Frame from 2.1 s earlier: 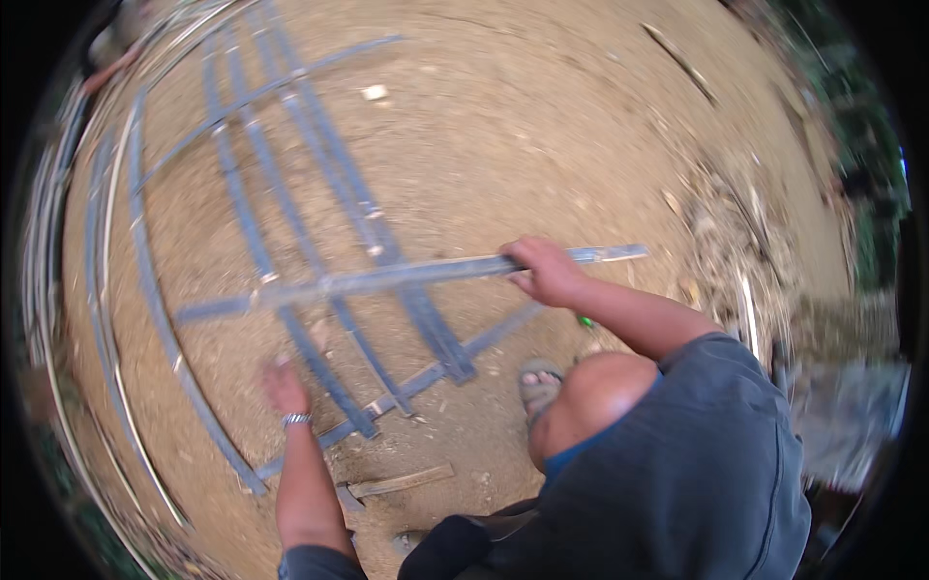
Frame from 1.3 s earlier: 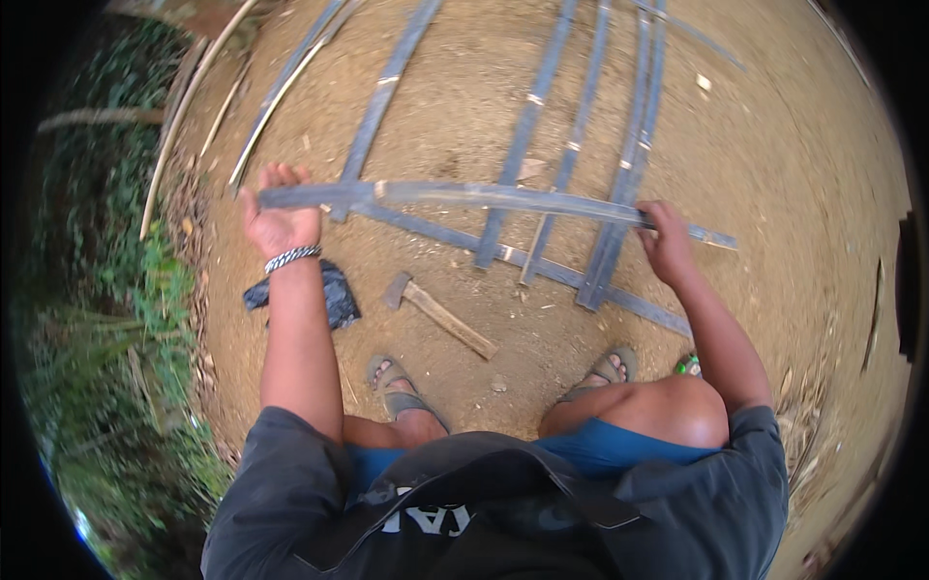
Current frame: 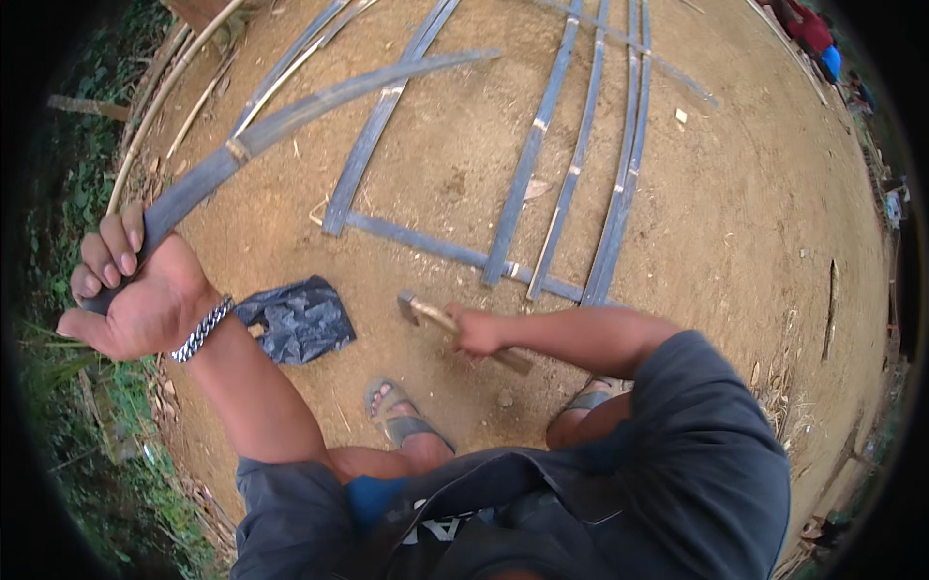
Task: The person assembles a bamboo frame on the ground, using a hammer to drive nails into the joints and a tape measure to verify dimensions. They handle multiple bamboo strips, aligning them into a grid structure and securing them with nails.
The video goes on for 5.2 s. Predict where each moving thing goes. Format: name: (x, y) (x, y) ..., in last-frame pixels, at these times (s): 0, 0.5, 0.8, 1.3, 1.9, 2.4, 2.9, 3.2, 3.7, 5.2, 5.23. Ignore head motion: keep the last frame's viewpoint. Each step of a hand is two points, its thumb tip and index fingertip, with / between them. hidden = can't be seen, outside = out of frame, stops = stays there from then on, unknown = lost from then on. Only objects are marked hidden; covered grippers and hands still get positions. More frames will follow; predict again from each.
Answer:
short dark bamboo strip: (334, 96) (335, 114) (336, 120) (368, 136) (385, 131) (392, 143) (382, 134) (378, 147) (370, 152) (254, 185) (239, 207)
wooden-handled hatchet hammer: (456, 326) (587, 126) (537, 149) (414, 236) (433, 238) (406, 293) (423, 237) (399, 353) (434, 248) (548, 200) (540, 202)
left hand: (63, 337)/(99, 294) (71, 336)/(113, 328) (76, 407)/(115, 360) (155, 474)/(221, 429) (173, 487)/(239, 444) (173, 481)/(242, 450) (154, 458)/(220, 437) (158, 445)/(223, 426) (155, 446)/(214, 424) (34, 314)/(59, 215) (58, 309)/(84, 215)
right hand: (459, 346)/(448, 320) (560, 184)/(562, 138) (527, 212)/(533, 170) (439, 330)/(408, 260) (457, 307)/(421, 243) (462, 304)/(433, 249) (447, 313)/(422, 253) (449, 330)/(424, 277) (446, 328)/(426, 279) (516, 197)/(526, 180) (513, 199)/(522, 182)

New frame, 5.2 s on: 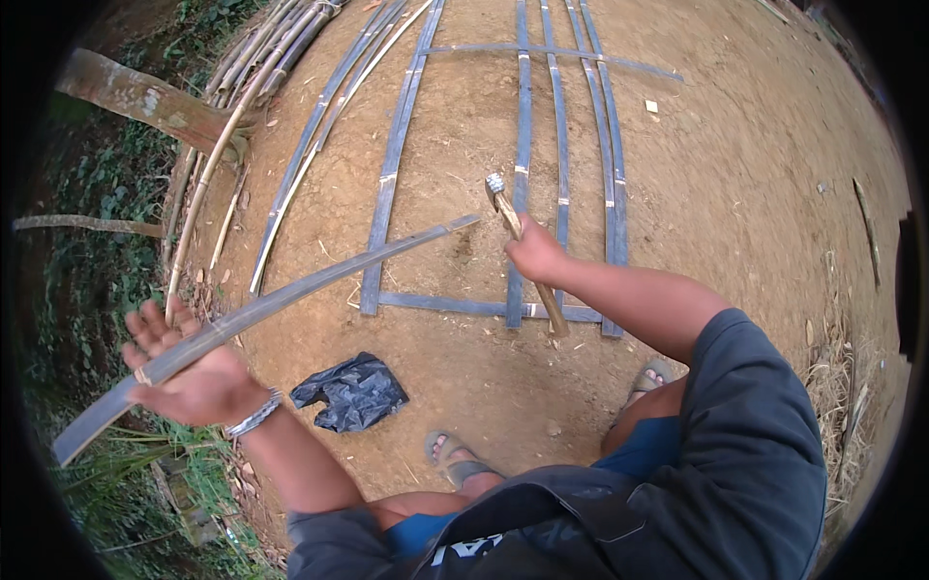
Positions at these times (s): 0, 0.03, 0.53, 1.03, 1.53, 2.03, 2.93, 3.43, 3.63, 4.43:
short dark bamboo strip: (276, 300) (269, 318) (323, 297) (330, 295) (323, 300) (315, 315) (279, 318) (428, 245) (524, 253) (588, 269)
wooden-handled hatchet hammer: (523, 244) (516, 247) (488, 242) (474, 259) (490, 251) (467, 266) (682, 225) (742, 317) (756, 347) (756, 347)
left hand: (126, 400)/(136, 337) (147, 397)/(158, 336) (178, 377)/(223, 369) (173, 370)/(217, 370) (175, 369)/(217, 369) (177, 384)/(217, 374) (201, 361)/(205, 320) (269, 257)/(300, 222) (415, 245)/(437, 216) (550, 261)/(567, 256)
right hand: (503, 247)/(509, 228) (501, 250)/(508, 231) (475, 254)/(474, 238) (477, 261)/(476, 244) (477, 259)/(481, 244) (470, 281)/(466, 259) (672, 226)/(678, 205) (751, 236)/(774, 224) (639, 251)/(632, 208) (666, 303)/(664, 281)

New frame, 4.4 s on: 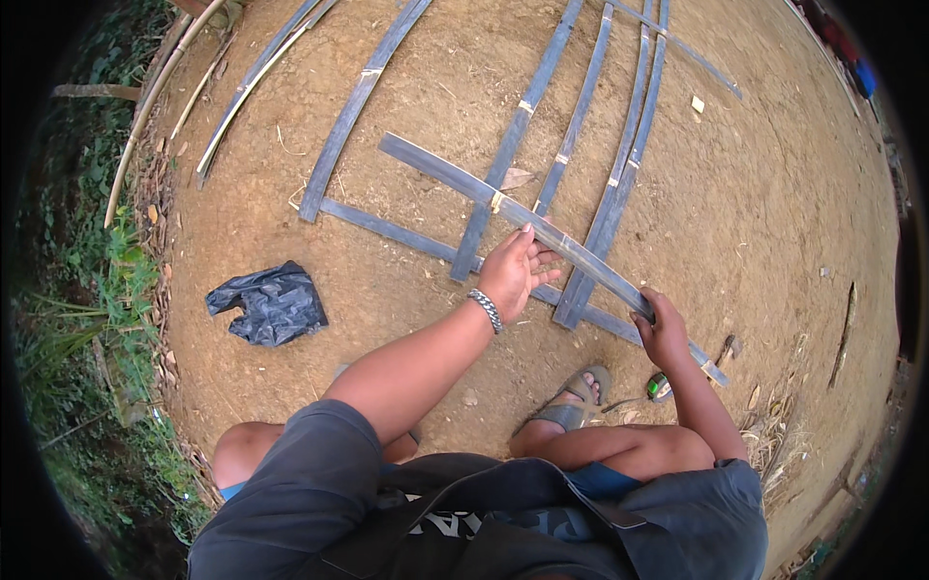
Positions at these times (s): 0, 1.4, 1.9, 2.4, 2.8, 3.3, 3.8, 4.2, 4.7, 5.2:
short dark bamboo strip: (566, 246) (654, 339) (693, 348) (686, 347) (678, 338) (665, 324) (651, 319) (621, 301) (586, 288) (540, 267)
left hand: (528, 224)/(549, 223) (536, 300)/(535, 291) (447, 234)/(437, 217) (460, 242)/(444, 214) (473, 254)/(457, 221) (465, 256)/(453, 219) (477, 279)/(488, 260) (475, 272)/(483, 260) stops
right hand: (636, 316)/(643, 293) (684, 362)/(698, 342) (699, 366)/(712, 359) (713, 382)/(723, 370) (704, 362)/(710, 345) (693, 347)/(701, 332) (681, 341)/(687, 327) (642, 323)/(646, 304) (667, 330)/(668, 308) (648, 322)/(648, 297)

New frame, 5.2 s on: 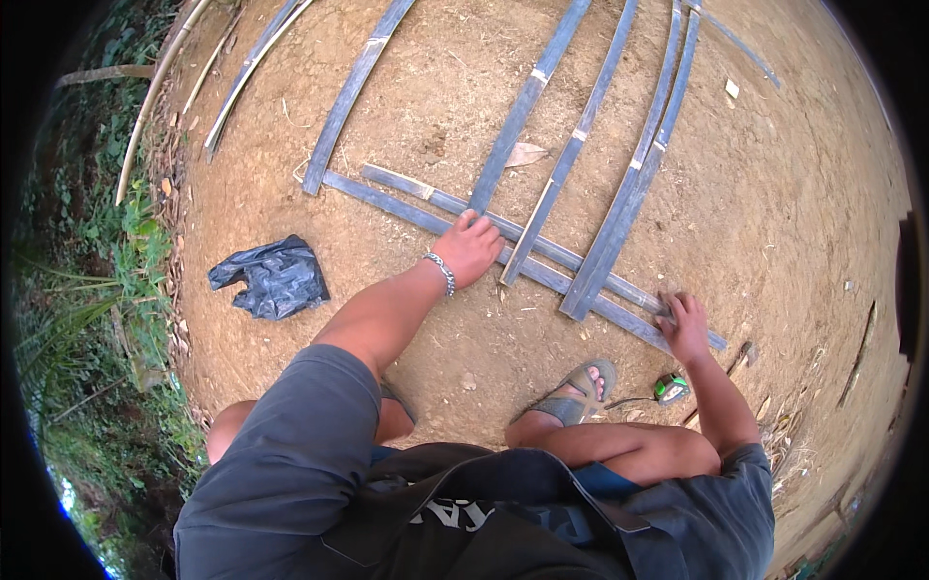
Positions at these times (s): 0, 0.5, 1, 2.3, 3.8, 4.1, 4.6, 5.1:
short dark bamboo strip: (552, 249) (513, 239) (498, 235) (495, 238) (496, 237) (515, 241) (517, 234) (517, 234)
left hand: (487, 250)/(496, 239) (487, 251)/(497, 242) (449, 209)/(455, 190) (411, 201)/(418, 188) (410, 198)/(415, 182) (419, 215)/(422, 178) (434, 236)/(423, 189) (443, 236)/(430, 190)
right hand: (662, 317)/(664, 290) (630, 303)/(620, 285) (664, 327)/(657, 302) (661, 327)/(651, 301) (664, 323)/(654, 297) (667, 335)/(677, 303) (610, 370)/(629, 326) (611, 354)/(623, 302)

